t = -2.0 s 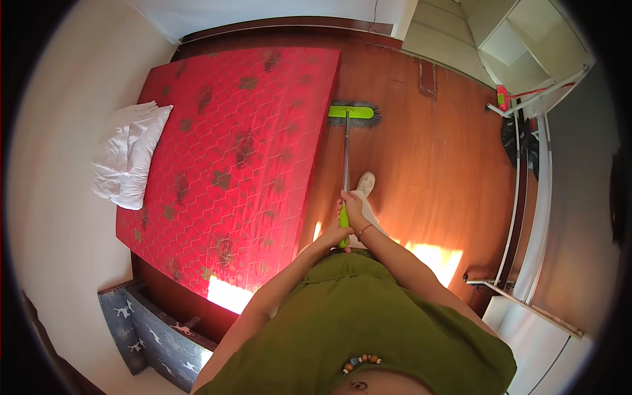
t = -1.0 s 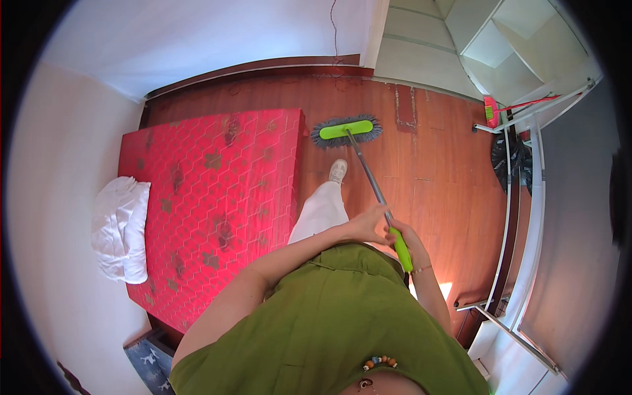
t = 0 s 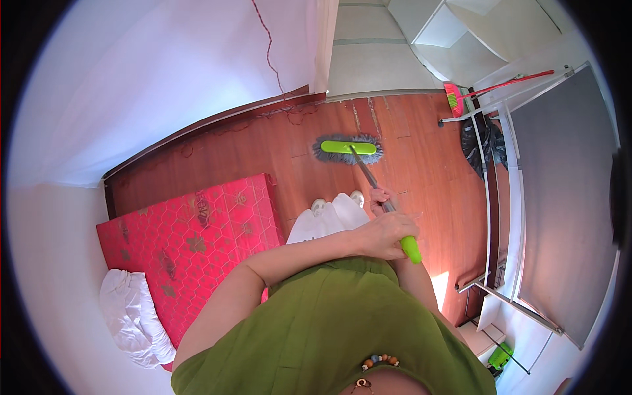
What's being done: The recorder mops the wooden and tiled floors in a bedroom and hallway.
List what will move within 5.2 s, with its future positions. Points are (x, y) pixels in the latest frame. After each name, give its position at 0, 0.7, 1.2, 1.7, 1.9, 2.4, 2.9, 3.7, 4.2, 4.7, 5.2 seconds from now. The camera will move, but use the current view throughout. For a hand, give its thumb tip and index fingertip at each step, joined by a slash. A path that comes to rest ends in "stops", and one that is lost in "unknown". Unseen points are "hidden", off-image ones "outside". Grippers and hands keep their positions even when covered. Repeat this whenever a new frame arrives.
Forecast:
green flat mop with gray fringe: (369, 177) (378, 141) (423, 186) (417, 196) (398, 172) (406, 137) (441, 165) (464, 197) (433, 205) (377, 248) (376, 296)
left hand: (408, 251)/(411, 240) (379, 189)/(375, 194) (403, 190)/(402, 197) (383, 219)/(381, 198) (346, 223)/(340, 201) (371, 181)/(362, 164) (390, 191)/(392, 175) (428, 205)/(427, 195) (382, 194)/(392, 183) (348, 202)/(359, 195) (356, 276)/(368, 271)
right hand: (379, 182)/(378, 187) (353, 148)/(354, 152) (394, 190)/(395, 191) (380, 199)/(382, 200) (347, 185)/(349, 185) (366, 146)/(367, 148) (403, 171)/(401, 173) (432, 195)/(431, 198) (398, 193)/(396, 199) (349, 220)/(346, 220) (355, 272)/(355, 270)

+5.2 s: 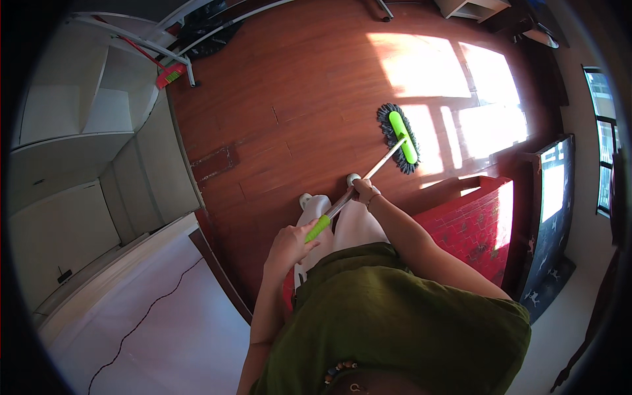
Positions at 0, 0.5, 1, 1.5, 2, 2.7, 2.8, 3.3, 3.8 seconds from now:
green flat mop with gray fringe: (374, 170) (432, 181) (389, 169) (334, 129) (356, 182) (415, 178) (418, 186) (429, 183) (449, 160)
left hand: (320, 242)/(319, 220) (390, 229)/(391, 210) (338, 257)/(326, 241) (345, 234)/(329, 223) (327, 311)/(310, 285) (359, 238)/(367, 213) (359, 238)/(370, 213) (384, 200)/(389, 181) (417, 182)/(412, 167)
right hand: (354, 183)/(352, 182) (403, 186)/(401, 189) (342, 185)/(341, 186) (320, 170)/(323, 172) (327, 198)/(328, 201) (387, 183)/(384, 183) (381, 190)/(381, 191) (398, 177)/(401, 180) (423, 154)/(420, 158)

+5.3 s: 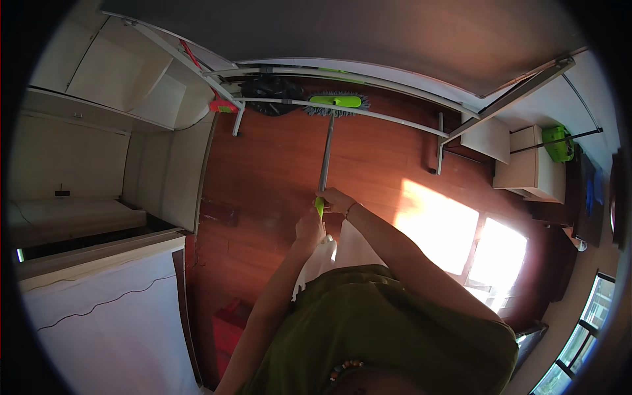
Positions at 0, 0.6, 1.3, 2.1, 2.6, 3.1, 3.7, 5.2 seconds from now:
green flat mop with gray fringe: (327, 150) (356, 181) (380, 172) (392, 172) (312, 185) (268, 225) (273, 187) (215, 153)
left hand: (325, 221)/(313, 212) (324, 286)/(314, 264) (330, 254)/(331, 234) (360, 247)/(354, 233) (310, 276)/(299, 267) (312, 291)/(297, 293) (314, 250)/(300, 253) (187, 214)/(182, 201)
right hand: (314, 191)/(316, 195) (333, 206)/(335, 208) (354, 195)/(356, 200) (373, 193)/(373, 197) (304, 216)/(306, 217) (281, 255)/(283, 257) (282, 212)/(287, 215) (221, 174)/(222, 174)

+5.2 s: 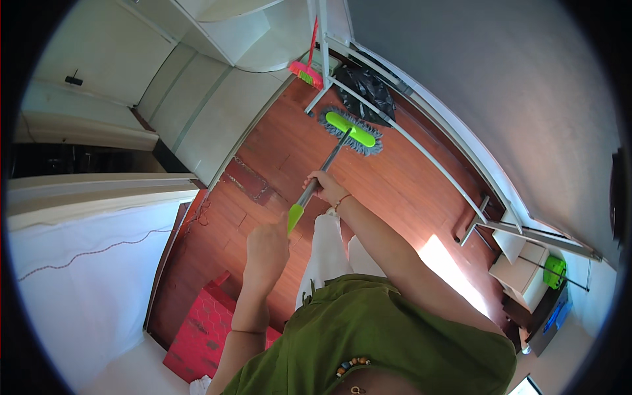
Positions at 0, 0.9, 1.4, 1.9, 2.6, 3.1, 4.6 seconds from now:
green flat mop with gray fringe: (330, 159) (438, 268) (454, 301) (448, 309) (412, 341) (452, 328) (472, 323)
left hand: (285, 236)/(282, 214) (388, 299)/(405, 282) (418, 316)/(432, 306) (406, 333)/(420, 321) (361, 381)/(378, 368) (420, 362)/(426, 351) (450, 364)/(451, 352)
right hand: (308, 174)/(310, 175) (411, 257)/(409, 258) (435, 291)/(432, 291) (424, 295)/(423, 297) (382, 329)/(382, 333) (431, 320)/(430, 322) (453, 314)/(451, 317)

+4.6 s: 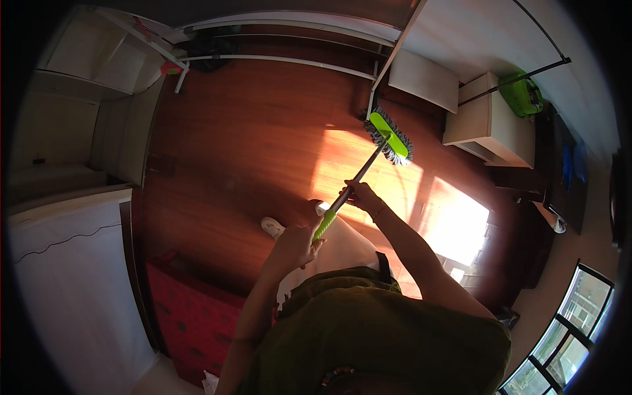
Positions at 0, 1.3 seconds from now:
green flat mop with gray fringe: (362, 172) (275, 184)
left hand: (324, 243)/(320, 221) (261, 286)/(252, 267)
right hand: (347, 181)/(346, 187) (268, 204)/(272, 208)

